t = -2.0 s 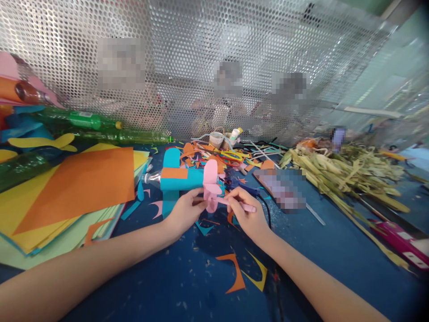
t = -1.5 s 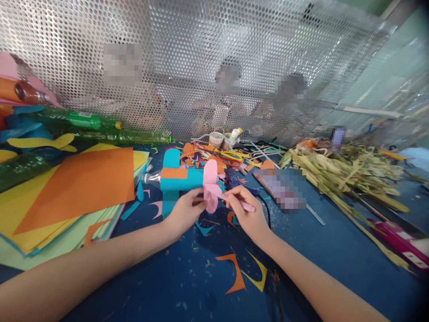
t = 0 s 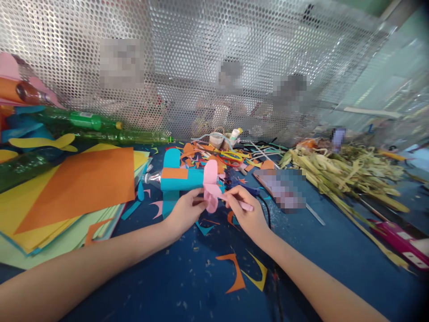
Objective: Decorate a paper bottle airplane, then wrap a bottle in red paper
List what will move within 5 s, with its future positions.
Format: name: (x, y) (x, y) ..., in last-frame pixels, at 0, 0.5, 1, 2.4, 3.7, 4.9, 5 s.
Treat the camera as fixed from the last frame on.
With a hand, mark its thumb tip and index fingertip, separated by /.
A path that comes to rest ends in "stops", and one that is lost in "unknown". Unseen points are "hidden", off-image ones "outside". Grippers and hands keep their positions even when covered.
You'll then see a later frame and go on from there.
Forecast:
pink pen: (236, 202) (235, 201) (237, 201) (242, 197) (188, 182) stops
left hand: (209, 201)/(211, 191) (209, 202)/(211, 191) (209, 201)/(210, 191) (163, 192)/(157, 169) (173, 197)/(169, 174) stops
right hand: (227, 196)/(228, 202) (227, 195)/(226, 202) (229, 195)/(228, 201) (236, 190)/(232, 190) (177, 176)/(186, 184) (178, 174)/(187, 183) (182, 171)/(190, 181)

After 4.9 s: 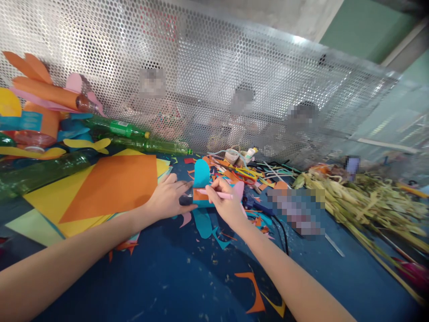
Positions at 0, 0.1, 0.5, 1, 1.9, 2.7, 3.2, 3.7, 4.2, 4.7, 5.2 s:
pink pen: (216, 193) (217, 192) (226, 188) (224, 189) (228, 187) (236, 184) (233, 185) (229, 188) (232, 187) (233, 185) (237, 183)
right hand: (207, 186)/(214, 195) (211, 184)/(217, 193) (219, 181)/(227, 191) (214, 182)/(221, 192) (219, 182)/(226, 191) (228, 177)/(235, 187) (225, 179)/(232, 189) (220, 182)/(227, 191) (225, 183)/(233, 190) (226, 179)/(234, 188) (231, 173)/(233, 185)

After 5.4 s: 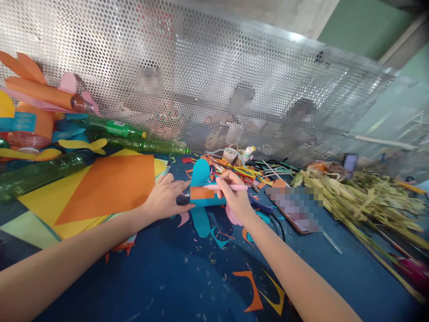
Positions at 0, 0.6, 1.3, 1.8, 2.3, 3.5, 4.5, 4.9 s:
pink pen: (225, 187) (213, 192) (213, 192) (214, 192) (213, 193) (214, 192) stops
right hand: (217, 177)/(222, 187) (203, 186)/(210, 192) (203, 187)/(210, 192) (204, 186)/(210, 192) (203, 187)/(210, 192) (203, 186)/(210, 192) (204, 184)/(211, 191) (205, 183)/(213, 190)

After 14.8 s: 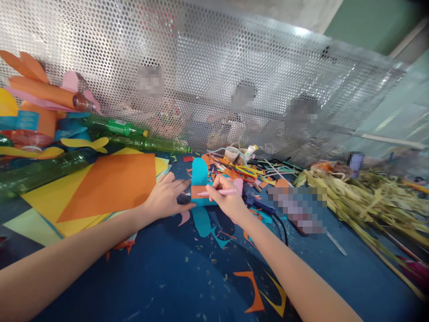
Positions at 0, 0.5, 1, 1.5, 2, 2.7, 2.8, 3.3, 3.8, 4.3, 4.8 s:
pink pen: (217, 192) (217, 192) (218, 191) (229, 183) (224, 187) stops
left hand: (194, 204)/(192, 184) (194, 204)/(192, 183) (194, 204)/(191, 183) (194, 204)/(191, 183) (194, 204)/(191, 183) (194, 204)/(191, 184) (194, 204)/(192, 184) (194, 204)/(191, 184) (194, 205)/(192, 184) (194, 207)/(192, 181) (151, 168)/(152, 171)
right hand: (207, 185)/(215, 192) (207, 186)/(215, 192) (208, 185)/(217, 192) (218, 176)/(223, 185) (213, 179)/(221, 187) stops

